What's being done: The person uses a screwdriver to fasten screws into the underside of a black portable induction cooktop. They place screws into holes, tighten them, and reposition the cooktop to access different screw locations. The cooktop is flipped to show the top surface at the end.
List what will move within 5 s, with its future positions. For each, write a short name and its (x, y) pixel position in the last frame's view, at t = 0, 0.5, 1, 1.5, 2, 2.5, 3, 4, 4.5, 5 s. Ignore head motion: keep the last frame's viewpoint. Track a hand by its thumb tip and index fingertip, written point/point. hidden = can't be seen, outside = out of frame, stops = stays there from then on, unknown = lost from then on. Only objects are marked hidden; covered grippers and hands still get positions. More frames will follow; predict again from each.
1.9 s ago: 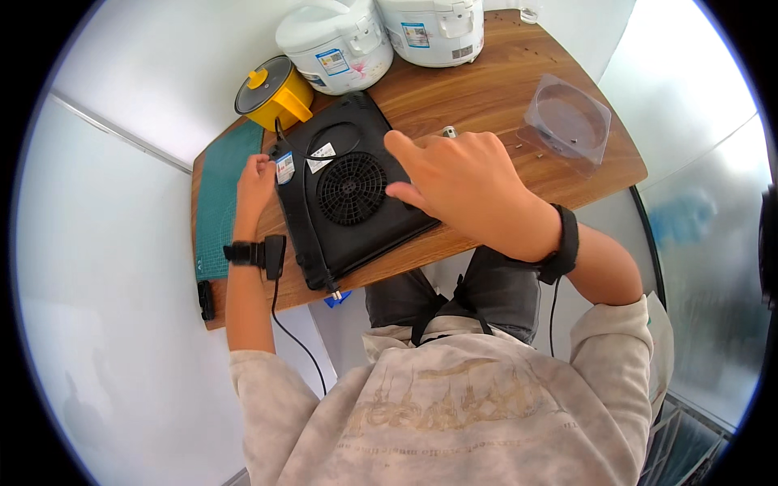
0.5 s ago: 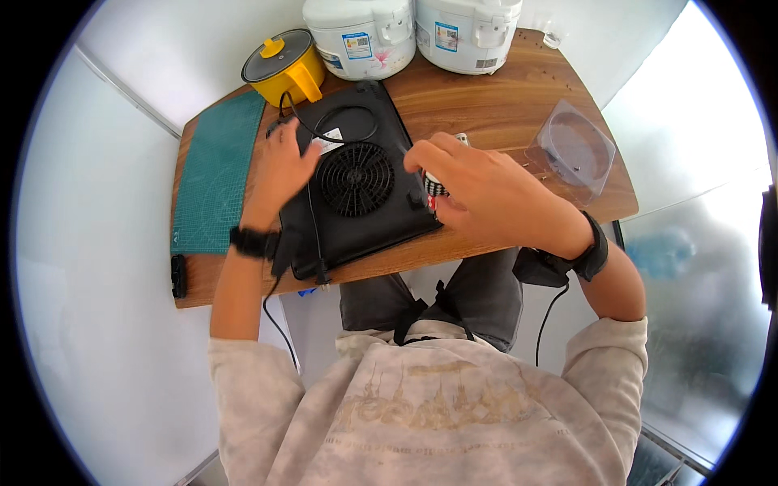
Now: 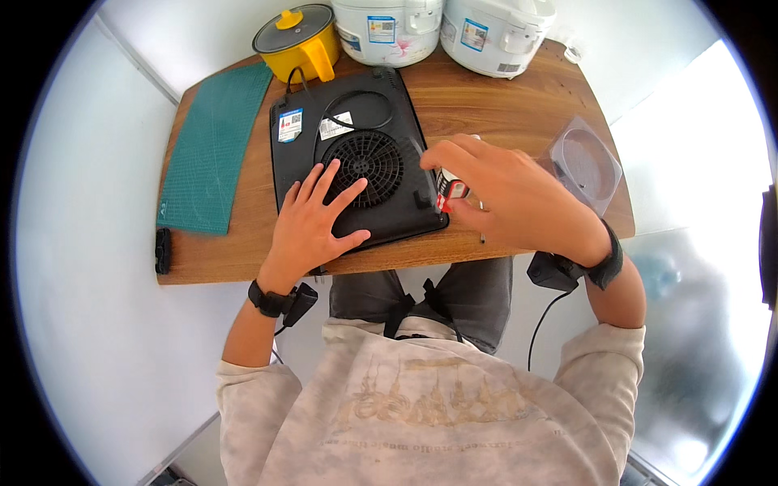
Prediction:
red and white flag-pattern screwdriver: (447, 192) (446, 180) (456, 208) (471, 188) (471, 197) (462, 205) (462, 202) (458, 193) (461, 188) (454, 201)
right hand: (445, 201)/(437, 168) (451, 185)/(440, 156) (450, 219)/(442, 187) (483, 193)/(472, 163) (467, 209)/(472, 165) (470, 224)/(460, 179) (463, 198)/(456, 154) (462, 198)/(459, 161) (475, 191)/(464, 156) (452, 215)/(458, 167)

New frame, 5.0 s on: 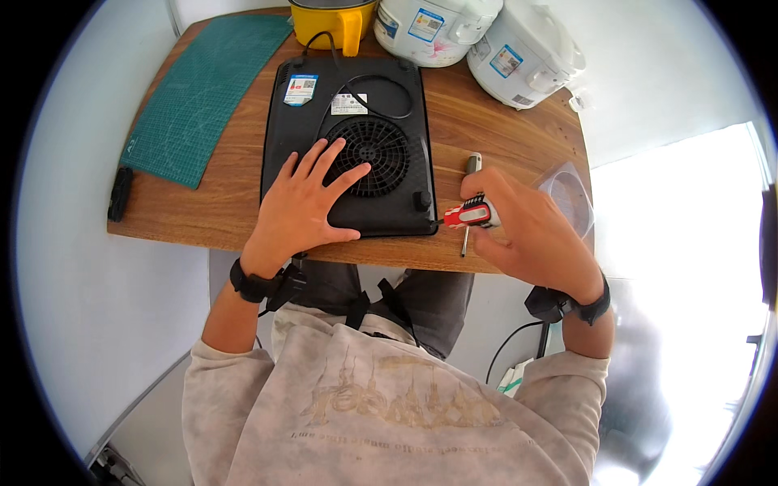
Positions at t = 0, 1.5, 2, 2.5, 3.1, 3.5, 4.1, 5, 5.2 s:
red and white flag-pattern screwdriver: (468, 214) (470, 200) (477, 202) (483, 202) stops
right hand: (461, 226)/(482, 183) (481, 207)/(492, 163) (494, 208)/(509, 170) (495, 203)/(513, 174) (492, 210)/(511, 178) (489, 210)/(515, 179) (492, 216)/(511, 182) (488, 217)/(508, 186) (485, 217)/(509, 183)

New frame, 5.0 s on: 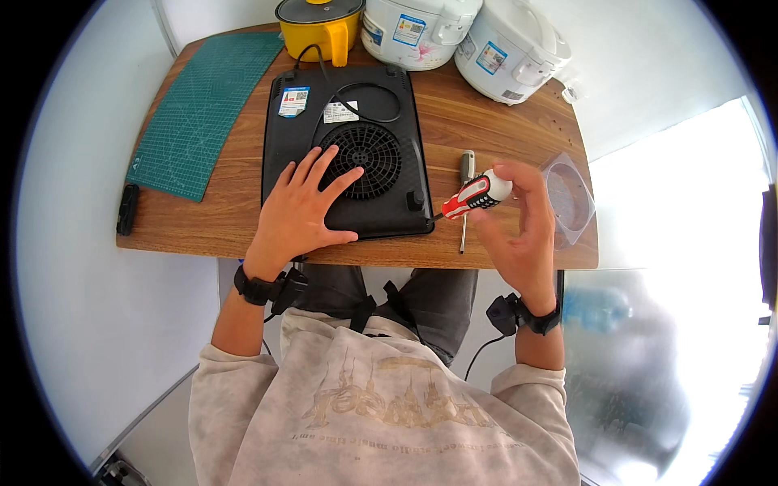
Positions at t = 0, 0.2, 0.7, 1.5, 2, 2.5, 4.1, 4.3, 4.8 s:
red and white flag-pattern screwdriver: (470, 198) (473, 196) (467, 201) (468, 199) (468, 196) (470, 198) (484, 209) (496, 212) (508, 225)
right hand: (478, 210)/(495, 177) (475, 209)/(495, 174) (468, 212)/(484, 179) (481, 211)/(491, 173) (472, 209)/(493, 178) (482, 208)/(497, 181) (482, 215)/(505, 187) (501, 215)/(523, 187) (518, 227)/(537, 206)

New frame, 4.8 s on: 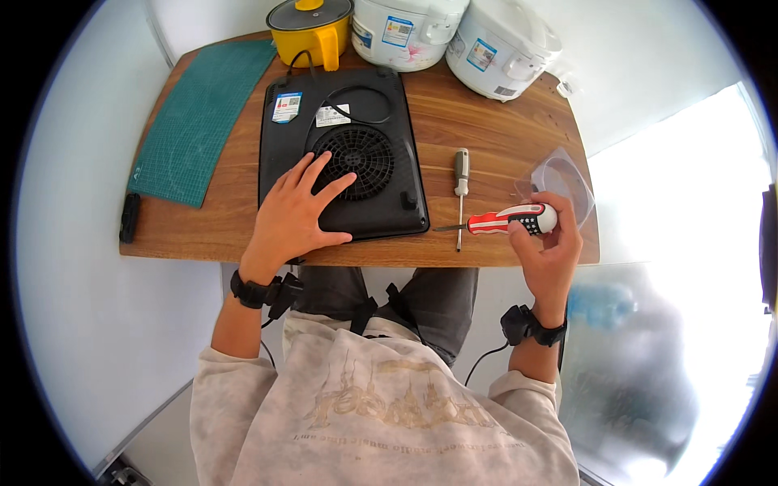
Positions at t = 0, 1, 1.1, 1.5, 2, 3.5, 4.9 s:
black portable induction cooktop: (340, 153) (340, 157) (343, 157) (348, 156) (340, 144) (346, 120) (346, 120)
red and white flag-pattern screwdriver: (502, 221) (495, 260) (494, 263) (452, 275) (450, 229) (455, 148) (437, 133)
left hand: (346, 234)/(353, 176) (274, 205)/(276, 197) (281, 210)/(276, 211) (296, 224)/(282, 227) (321, 235)/(340, 200) (370, 193)/(380, 170) (388, 147)/(390, 138)
right hand: (512, 222)/(531, 200) (497, 241)/(507, 230) (482, 242)/(485, 224) (435, 254)/(426, 239) (434, 206)/(440, 179) (447, 132)/(460, 128) (438, 143)/(446, 105)

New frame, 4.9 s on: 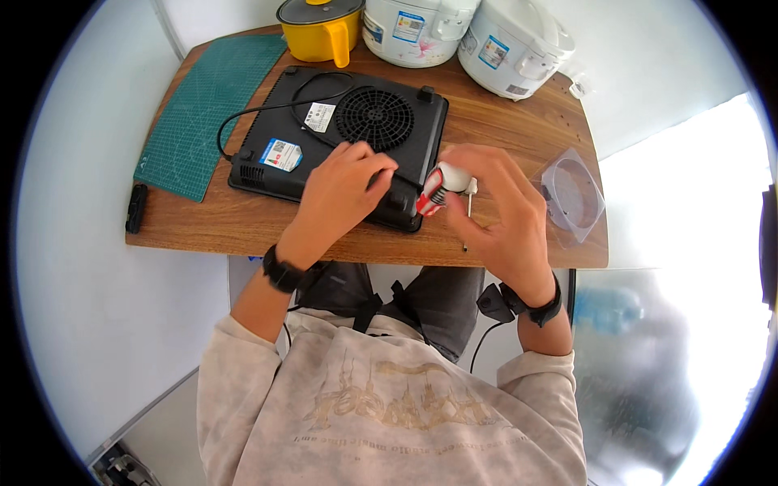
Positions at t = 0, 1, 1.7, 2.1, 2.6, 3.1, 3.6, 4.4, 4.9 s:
red and white flag-pattern screwdriver: (435, 193) (446, 196) (437, 193) (441, 191) (444, 196) (451, 201) (458, 200) (462, 212) (461, 216)
left hand: (387, 176)/(390, 164) (405, 169)/(411, 160) (402, 169)/(411, 158) (407, 170)/(408, 162) (401, 215)/(399, 195) (402, 211)/(404, 193) stops
right hand: (436, 201)/(445, 162) (452, 201)/(459, 164) (453, 204)/(450, 164) (456, 198)/(448, 158) (443, 206)/(449, 161) (449, 215)/(452, 166) (458, 215)/(469, 167) (464, 216)/(471, 188) (462, 218)/(472, 192)

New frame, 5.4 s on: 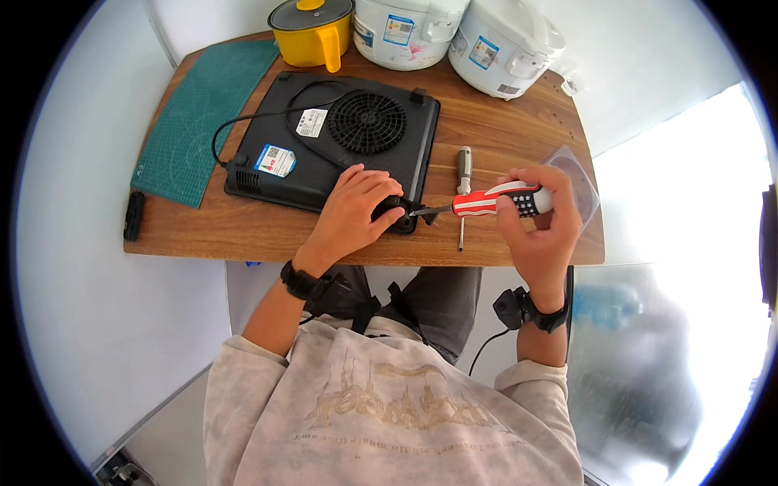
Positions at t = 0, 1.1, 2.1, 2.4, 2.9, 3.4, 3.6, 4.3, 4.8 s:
black portable induction cooktop: (334, 147) (334, 147) (334, 147) (335, 144) (328, 161) (334, 168) stops
red and white flag-pattern screwdriver: (490, 203) (557, 283) (536, 293) (532, 287) (524, 280) (516, 279) (509, 282) (504, 272) (442, 274)
left hand: (398, 212)/(398, 192) (475, 221)/(478, 215) (411, 174)/(412, 134) (404, 181)/(411, 139) (379, 216)/(388, 156) (371, 234)/(395, 184) (370, 244)/(399, 199) (327, 229)/(324, 210) (309, 214)/(256, 184)
right hand: (501, 201)/(516, 179) (578, 285)/(589, 281) (552, 293)/(562, 287) (548, 287)/(558, 281) (537, 278)/(547, 270) (528, 276)/(538, 267) (523, 280)/(533, 270) (513, 255)/(515, 235) (416, 244)/(406, 196)

